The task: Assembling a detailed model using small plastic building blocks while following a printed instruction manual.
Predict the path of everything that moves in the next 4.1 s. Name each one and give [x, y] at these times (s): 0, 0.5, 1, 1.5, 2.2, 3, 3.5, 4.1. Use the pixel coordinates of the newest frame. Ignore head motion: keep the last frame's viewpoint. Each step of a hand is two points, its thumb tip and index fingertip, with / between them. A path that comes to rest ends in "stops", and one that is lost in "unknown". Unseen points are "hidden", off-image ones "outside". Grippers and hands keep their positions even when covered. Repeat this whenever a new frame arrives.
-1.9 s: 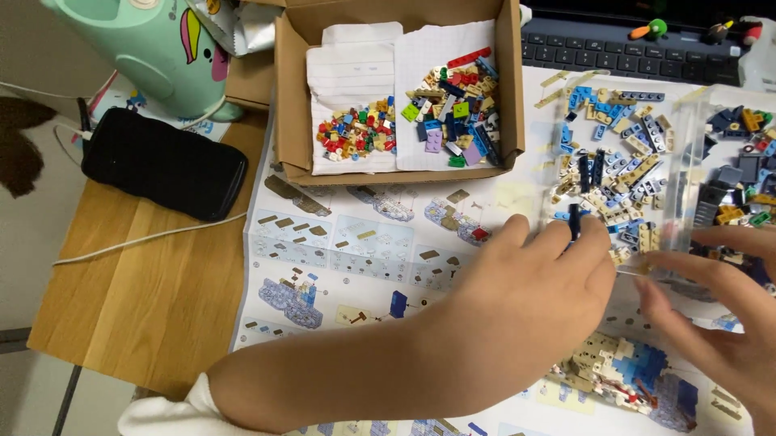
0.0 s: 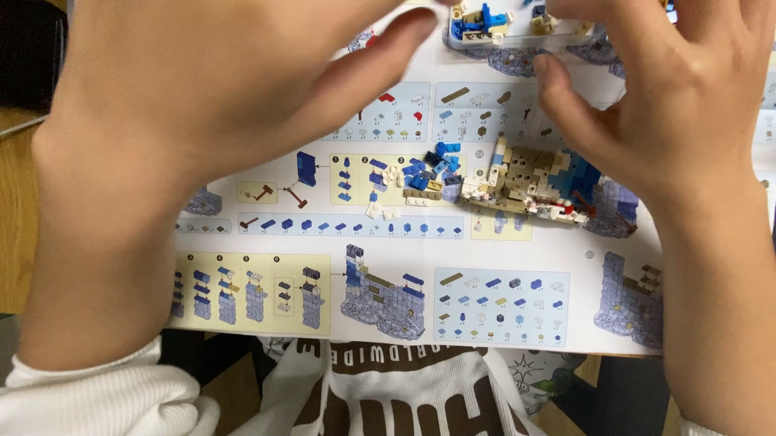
left hand: [210, 29]/[227, 26] [110, 1]/outside [212, 9]/outside [244, 46]/[236, 33] [230, 36]/[234, 26] [283, 63]/[280, 39] [259, 59]/[236, 10] outside
right hand: [557, 39]/[575, 17] [491, 144]/[497, 103] [471, 161]/[465, 155] [541, 109]/[527, 100] [597, 159]/[567, 156] [536, 154]/[531, 157] [456, 175]/[452, 169] [457, 170]/[450, 171]

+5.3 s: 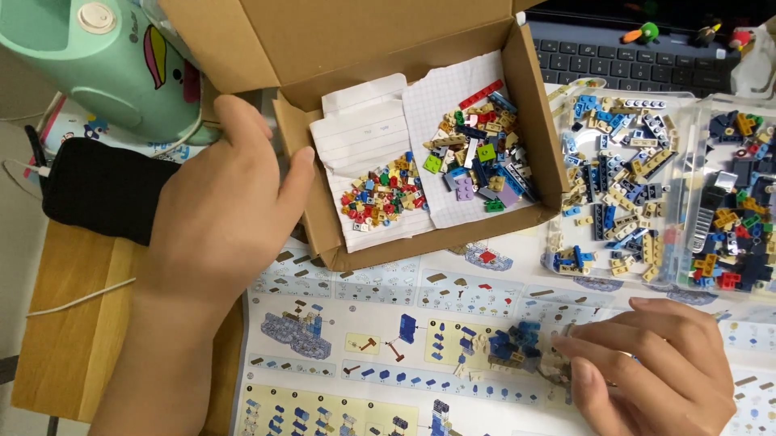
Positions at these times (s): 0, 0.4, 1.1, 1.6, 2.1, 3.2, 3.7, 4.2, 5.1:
open cardboard box of bricks: [415, 148] [418, 148] [426, 154] [452, 177] [439, 192] stops
left hand: [304, 148]/[258, 147] [318, 179]/[276, 201] [324, 173]/[303, 170] [351, 194]/[317, 132] [507, 248]/[548, 216] [505, 199]/[522, 195] unknown
right hand: [578, 354]/[558, 340] [581, 356]/[559, 344] [576, 352]/[558, 348] [552, 322]/[565, 288] [534, 304]/[551, 267] [633, 303]/[649, 284] [760, 279]/[749, 266] [760, 308]/[742, 270] [740, 372]/[731, 307]

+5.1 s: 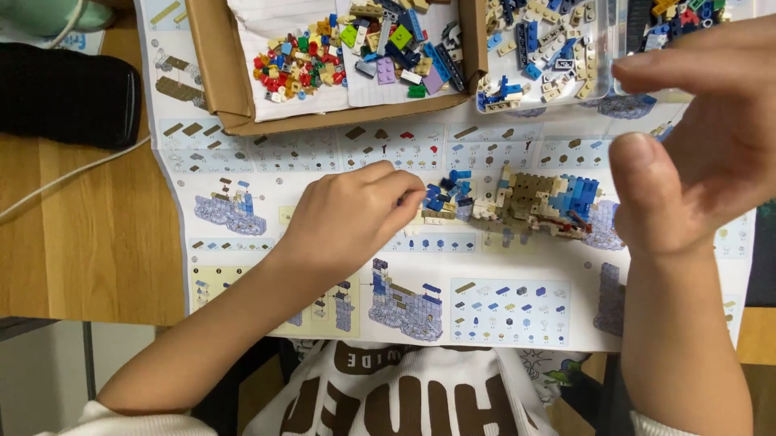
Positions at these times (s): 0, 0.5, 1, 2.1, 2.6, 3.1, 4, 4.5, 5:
left hand: [419, 196]/[418, 194] [399, 189]/[400, 173] [443, 198]/[445, 199] [326, 17]/[324, 12] [317, 12]/[311, 15] [340, 26]/[299, 64] [414, 167]/[412, 161] [410, 151]/[397, 124] [430, 155]/[417, 136]
right hand: [631, 139]/[630, 74] [614, 124]/[601, 77] [581, 108]/[556, 102] [547, 113]/[535, 110] [545, 111]/[532, 105] [557, 105]/[538, 108] [681, 49]/[660, 41] outside outside

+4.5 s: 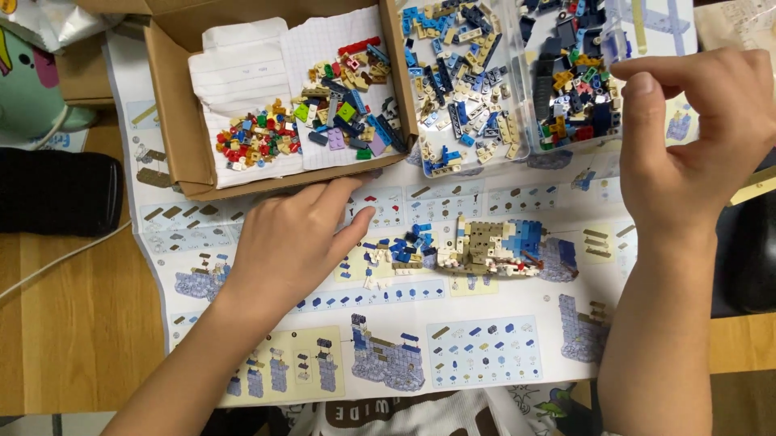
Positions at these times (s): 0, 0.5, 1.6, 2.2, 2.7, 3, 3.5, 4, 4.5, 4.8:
left hand: [367, 213]/[353, 190] [386, 215]/[372, 198] [380, 213]/[368, 229] [380, 213]/[363, 229] [377, 217]/[370, 234] [386, 222]/[376, 229] [388, 228]/[378, 236] [388, 230]/[384, 233] stops
right hand: [640, 70]/[614, 76] [634, 71]/[606, 59] [470, 170]/[465, 164] [454, 181]/[460, 129] [497, 147]/[506, 88] [451, 161]/[457, 106] [611, 82]/[581, 61] [709, 72]/[619, 85] [691, 79]/[589, 101] [628, 88]/[553, 126]

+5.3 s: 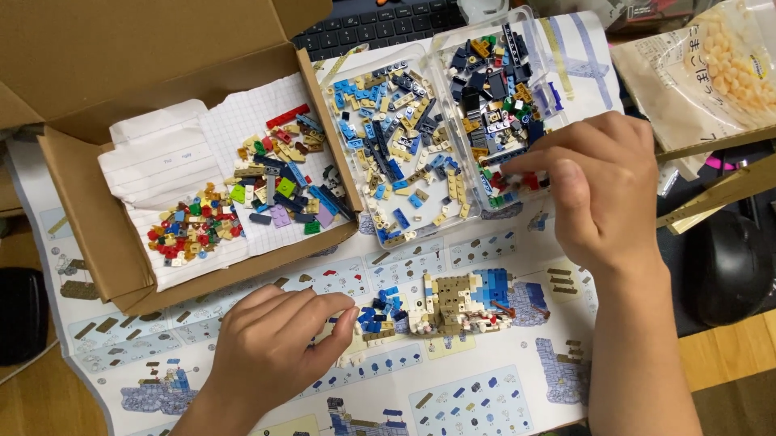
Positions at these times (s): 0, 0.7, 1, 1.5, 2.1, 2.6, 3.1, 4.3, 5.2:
tiny white brick: hidden hidden hidden hidden hidden [476, 216] [495, 208] [359, 335] hidden
left hand: [352, 311]/[347, 315] [351, 310]/[340, 321] [351, 307]/[344, 321] [354, 308]/[346, 322] [358, 312]/[350, 318] [358, 311]/[349, 316] [357, 311]/[347, 317] [356, 337]/[354, 319] [369, 329]/[361, 324]
right hand: [565, 154]/[509, 170] [504, 184]/[500, 175] [503, 176]/[502, 164] unknown

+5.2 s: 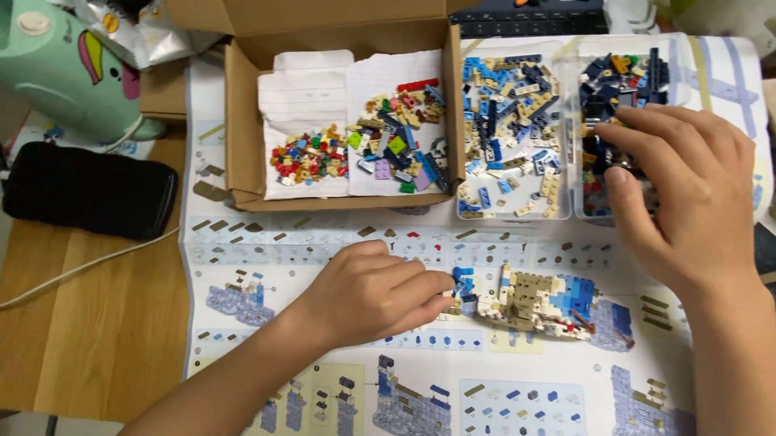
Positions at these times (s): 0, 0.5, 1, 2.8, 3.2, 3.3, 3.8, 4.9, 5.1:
small dark navy brick: hidden hidden hidden hidden hidden hidden [474, 267] [453, 284] [451, 282]
left hand: [448, 293]/[441, 286] [443, 293]/[444, 284] [436, 279]/[427, 289] [440, 292]/[442, 292] [442, 286]/[439, 287] [443, 285]/[437, 282] [450, 289]/[422, 280] [438, 288]/[431, 280] [442, 295]/[431, 278]

